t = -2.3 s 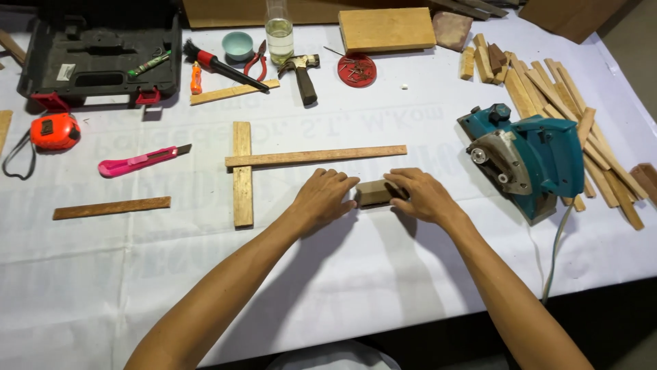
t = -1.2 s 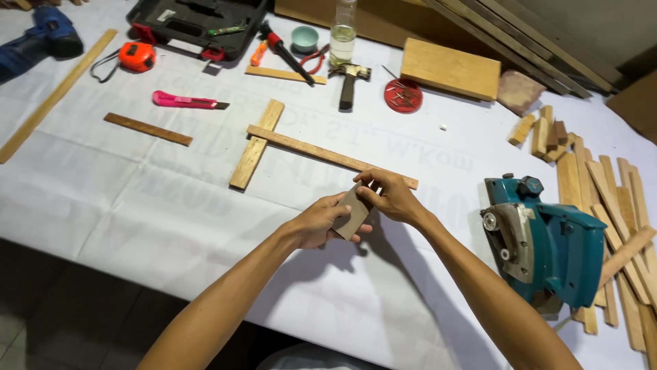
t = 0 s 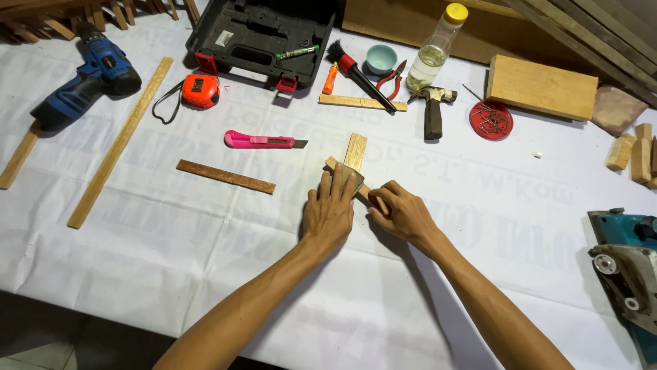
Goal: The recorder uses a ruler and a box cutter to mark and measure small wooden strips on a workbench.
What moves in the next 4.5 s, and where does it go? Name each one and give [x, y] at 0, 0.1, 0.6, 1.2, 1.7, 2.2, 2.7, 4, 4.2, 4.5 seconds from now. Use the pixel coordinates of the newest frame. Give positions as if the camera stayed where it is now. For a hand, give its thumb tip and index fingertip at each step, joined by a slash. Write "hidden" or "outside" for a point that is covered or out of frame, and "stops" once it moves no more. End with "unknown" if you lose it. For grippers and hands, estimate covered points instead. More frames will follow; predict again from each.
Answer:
folded brown sandpaper: [344, 184] [342, 186] [361, 188] [373, 192] [355, 162] [379, 190] [368, 171] [400, 198] [416, 213] [436, 231]
long thin wooden strip: [383, 207] [380, 208] [403, 226] [404, 217] [409, 217] [411, 214] [411, 218] [410, 216] stops
left hand: [352, 203]/[351, 174] [350, 205]/[348, 175] [368, 207]/[363, 178] [388, 211]/[377, 194] [363, 183]/[356, 155] [392, 206]/[381, 183] [376, 191]/[371, 165] [409, 226]/[405, 198] [425, 238]/[420, 214] [445, 257]/[444, 228]
right hand: [372, 210]/[373, 197] [371, 209]/[372, 195] [394, 213]/[388, 187] [399, 209]/[392, 176] [399, 205]/[395, 194] [405, 205]/[394, 181] [404, 205]/[400, 184] [418, 205]/[414, 195] [441, 216]/[431, 205] [468, 249]/[454, 226]

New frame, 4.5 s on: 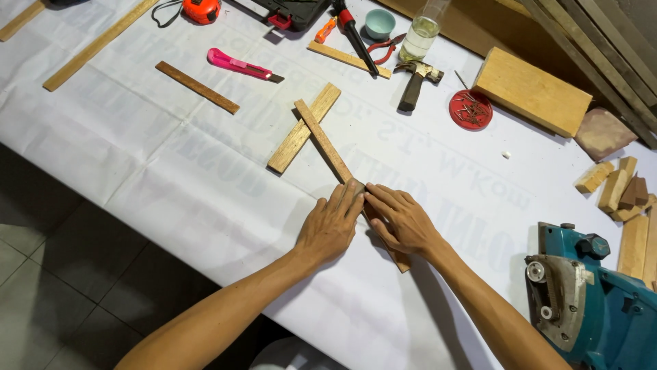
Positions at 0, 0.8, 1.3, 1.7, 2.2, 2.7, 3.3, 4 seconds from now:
folded brown sandpaper: [351, 195] [308, 139] [294, 115] [310, 141] [332, 181] [308, 141] [302, 118] [315, 151]
long thin wooden strip: [350, 183] [339, 177] [343, 177] [343, 180] [347, 183] [334, 161] [331, 155] [330, 155]
left hand: [352, 223]/[359, 194] [310, 162]/[315, 136] [296, 136]/[302, 113] [314, 163]/[319, 138] [334, 206]/[338, 178] [311, 162]/[316, 137] [306, 137]/[311, 114] [324, 173]/[324, 147]
right hand: [374, 219]/[367, 194] [339, 189]/[319, 133] [328, 174]/[304, 107] [331, 167]/[323, 138] [349, 196]/[342, 173] [335, 178]/[323, 136] [335, 178]/[313, 111] [338, 176]/[329, 134]

